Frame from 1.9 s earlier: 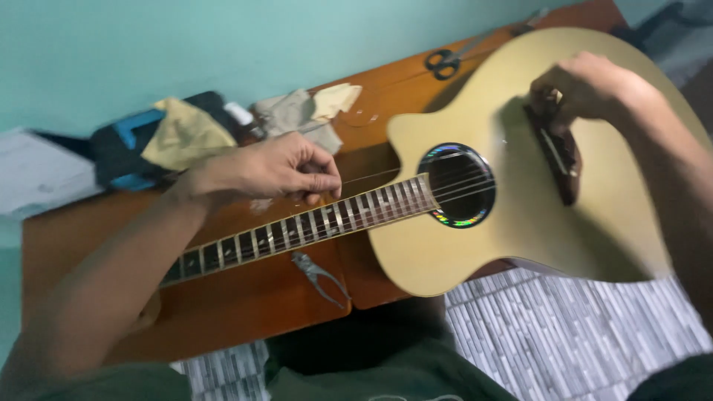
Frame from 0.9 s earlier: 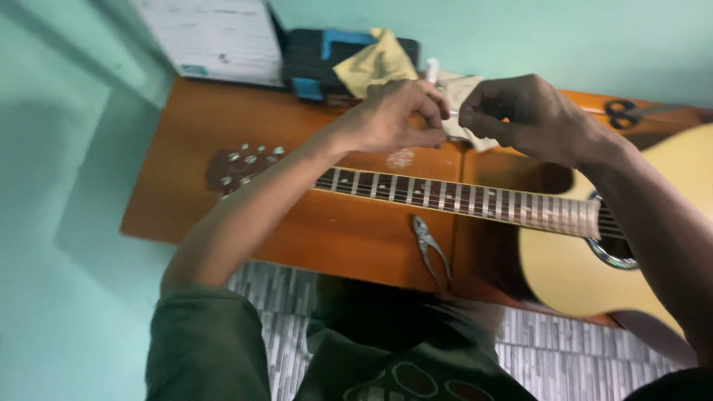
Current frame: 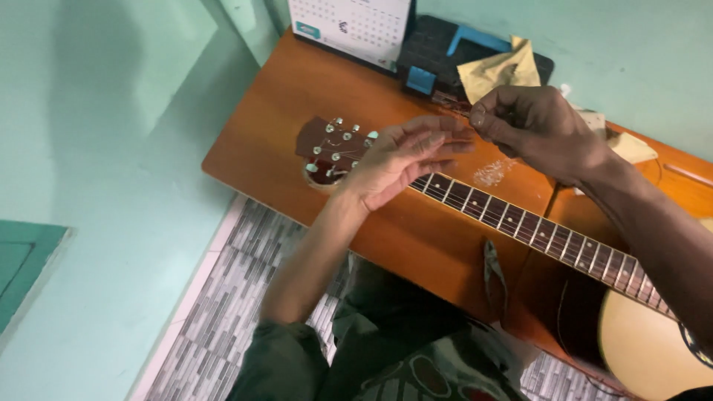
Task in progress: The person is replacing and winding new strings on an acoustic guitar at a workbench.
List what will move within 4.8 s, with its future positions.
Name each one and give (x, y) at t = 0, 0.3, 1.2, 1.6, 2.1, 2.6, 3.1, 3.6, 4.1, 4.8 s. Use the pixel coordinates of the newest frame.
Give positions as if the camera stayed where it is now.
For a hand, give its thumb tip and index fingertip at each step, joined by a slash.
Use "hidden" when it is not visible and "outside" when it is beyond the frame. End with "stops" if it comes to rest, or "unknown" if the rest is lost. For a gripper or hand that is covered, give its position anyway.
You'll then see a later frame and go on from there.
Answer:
thin metal guitar string: (470, 125) (448, 115) (423, 124) (392, 128) (394, 123) (351, 132) (289, 134) (296, 124) (334, 133) (341, 148)
left hand: (441, 143)/(460, 128) (418, 114)/(441, 115) (402, 137)/(417, 129) (367, 129)/(366, 99) (347, 123)/(359, 93) (301, 129)/(306, 130) (301, 106)/(299, 107) (275, 110)/(285, 119) (327, 137)/(320, 143) (334, 151)/(335, 148)
right hand: (476, 119)/(480, 135) (460, 113)/(461, 112) (434, 119)/(440, 115) (412, 118)/(410, 125) (430, 113)/(426, 126) (376, 135)/(374, 155) (288, 145)/(263, 125) (311, 122)/(306, 122) (342, 132)/(338, 129) (342, 144)/(337, 142)

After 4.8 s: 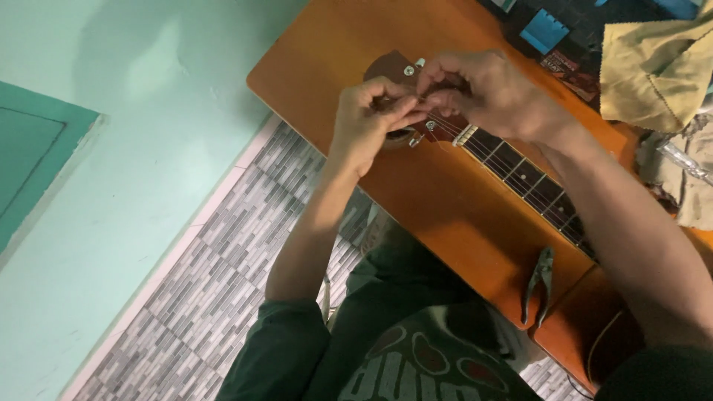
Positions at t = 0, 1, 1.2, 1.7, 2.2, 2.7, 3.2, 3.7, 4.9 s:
thin metal guitar string: (424, 105) (427, 94) (428, 91) (435, 99) (442, 93) (440, 96) (451, 94) (453, 98) (446, 102)
left hand: (412, 106)/(416, 102) (419, 97)/(422, 94) (406, 89)/(416, 82) (435, 101)/(426, 101) (437, 94)/(441, 90) (437, 96)/(441, 94) (436, 102)/(438, 95) (437, 103)/(438, 97) (441, 105)/(442, 98)
right hand: (429, 100)/(424, 97) (429, 96)/(429, 95) (434, 93)/(433, 94) (436, 107)/(437, 105) (448, 101)/(443, 98) (448, 101)/(446, 95) (487, 74)/(482, 86) (476, 96)/(472, 104) (470, 93)/(449, 74)

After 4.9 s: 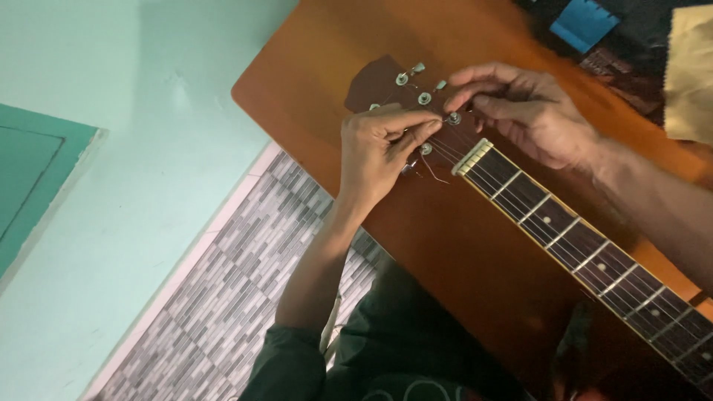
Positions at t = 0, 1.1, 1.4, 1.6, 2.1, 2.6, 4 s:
right hand: (480, 107)/(453, 83) (487, 107)/(459, 87) (493, 105)/(467, 78) (493, 103)/(465, 79) stops

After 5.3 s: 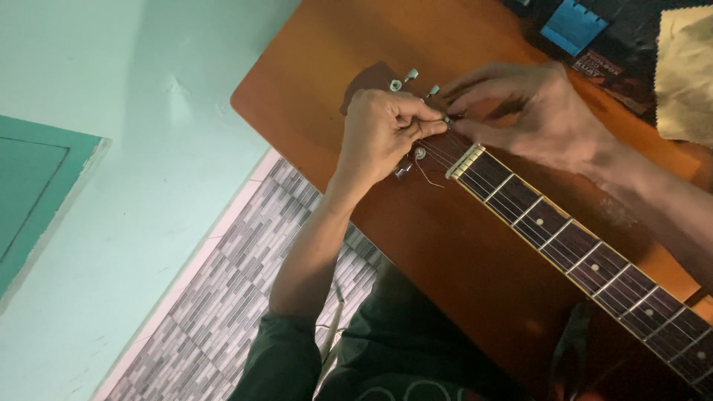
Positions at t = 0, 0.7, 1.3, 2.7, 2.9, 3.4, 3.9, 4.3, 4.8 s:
thin metal guitar string: (448, 121) (443, 120) (482, 93) (474, 99) (459, 101) (452, 126) (460, 142) (460, 123) (466, 134)
left hand: (444, 126)/(443, 121) (410, 116)/(422, 66) (405, 98)/(426, 62) (491, 43)/(503, 55) (476, 27)/(487, 45) (471, 23)/(490, 32) (467, 27)/(483, 32) (473, 26)/(491, 26) (525, 25)/(541, 41)
right hand: (456, 131)/(451, 112) (450, 120)/(453, 114) (560, 47)/(573, 52) (511, 181)/(524, 164) (467, 147)/(469, 137) (459, 148)/(465, 149) (539, 207)/(538, 197) (518, 171)/(514, 163) (517, 178)/(504, 171)

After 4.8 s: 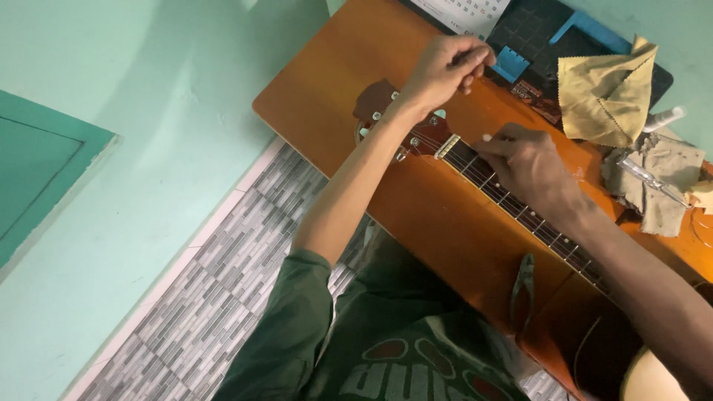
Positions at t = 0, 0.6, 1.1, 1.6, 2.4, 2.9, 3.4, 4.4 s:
thin metal guitar string: (448, 125) (467, 147) (464, 149) (466, 148) (455, 151) (453, 151) (454, 153) (433, 136)
left hand: (482, 58)/(492, 68) (507, 166)/(522, 176) (504, 174)/(513, 184) (503, 174)/(513, 182) (458, 161)/(465, 178) (455, 163)/(462, 179) (455, 160)/(460, 175) (418, 143)/(411, 151)
right hand: (481, 151)/(474, 148) (480, 128)/(466, 121) (440, 118)/(438, 114) (438, 113)/(439, 114) (446, 92)/(450, 128) (446, 101)/(445, 123) (468, 124)/(439, 109) (445, 114)/(440, 115)

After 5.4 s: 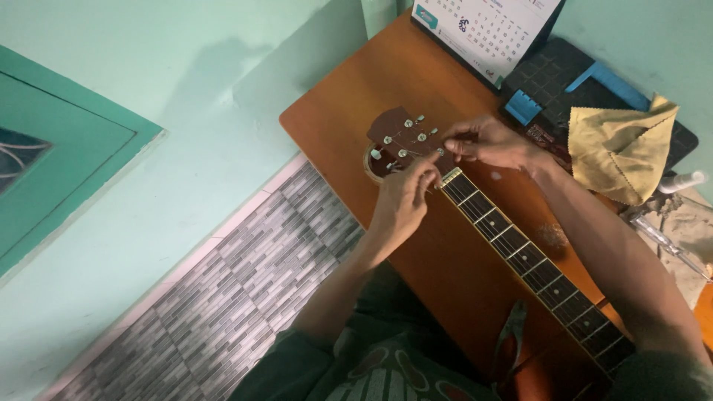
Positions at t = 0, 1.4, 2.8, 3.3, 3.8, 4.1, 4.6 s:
left hand: (429, 179)/(440, 170) (422, 201)/(432, 206) (423, 204)/(429, 209) (423, 201)/(425, 207) (418, 200)/(414, 205) stops
right hand: (446, 149)/(446, 149) (443, 155)/(439, 152) (460, 166)/(445, 151) (461, 152)/(452, 148) (452, 139)/(461, 155) (461, 145)/(450, 144) (462, 151)/(455, 151)

